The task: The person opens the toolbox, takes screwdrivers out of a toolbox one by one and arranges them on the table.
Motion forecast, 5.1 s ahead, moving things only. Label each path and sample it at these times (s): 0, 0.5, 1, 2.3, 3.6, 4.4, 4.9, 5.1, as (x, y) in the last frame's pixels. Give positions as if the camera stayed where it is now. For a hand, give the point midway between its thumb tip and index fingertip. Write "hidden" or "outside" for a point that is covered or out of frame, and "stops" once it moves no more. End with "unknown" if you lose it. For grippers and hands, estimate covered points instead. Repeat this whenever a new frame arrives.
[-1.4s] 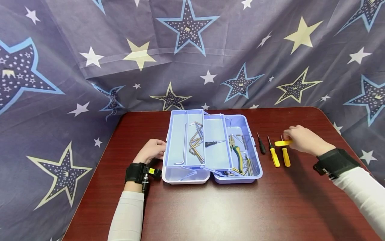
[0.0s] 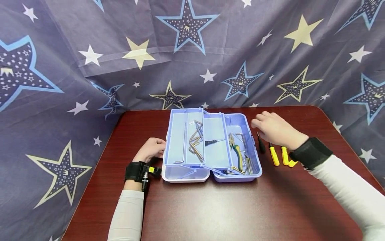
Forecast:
black-handled screwdriver: (215, 141) (215, 141) (210, 140) (251, 135) (307, 167) stops
right hand: (249, 130) (207, 135) (201, 141) (244, 135) (299, 166) (297, 159) (288, 157) (285, 156)

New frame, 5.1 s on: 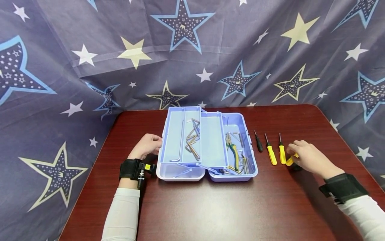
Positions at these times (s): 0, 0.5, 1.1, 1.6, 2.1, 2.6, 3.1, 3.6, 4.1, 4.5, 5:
blue toolbox with white lid and pink handle: (207, 145) (207, 145) (207, 145) (207, 145) (208, 144) (210, 144) (213, 142) (218, 140) (223, 140) (224, 140) (226, 141)
left hand: (158, 144) (157, 143) (158, 144) (158, 141) (156, 131) (162, 122) (169, 115) (179, 110) (197, 105) (217, 112) (238, 117)
right hand: (282, 156) (255, 147) (240, 145) stops

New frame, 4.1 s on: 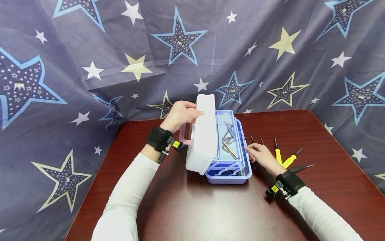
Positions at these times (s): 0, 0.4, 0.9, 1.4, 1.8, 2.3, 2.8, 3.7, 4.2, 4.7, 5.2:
left hand: (193, 111) (212, 117) (232, 121) (242, 126) (237, 124) (201, 112) (172, 119) (168, 129) (173, 133) (187, 140) (197, 143)
right hand: (237, 148) (236, 148) (236, 149) (237, 150) (238, 151) (234, 149) (235, 151) (237, 140) (236, 143) stops

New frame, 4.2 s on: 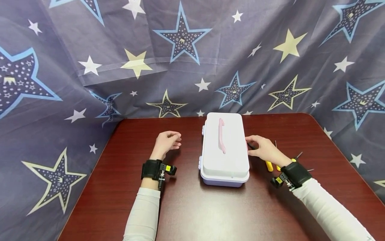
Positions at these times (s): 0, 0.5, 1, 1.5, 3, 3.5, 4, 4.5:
blue toolbox with white lid and pink handle: (224, 149) (225, 148) (225, 148) (225, 148) (225, 148) (221, 147) (219, 151) (218, 160)
left hand: (173, 134) (187, 141) (197, 144) (197, 145) (217, 165) (199, 160) (184, 157) (175, 155)
right hand: (238, 145) (239, 144) (238, 145) (237, 145) (229, 117) (237, 121) (243, 137) (248, 165)

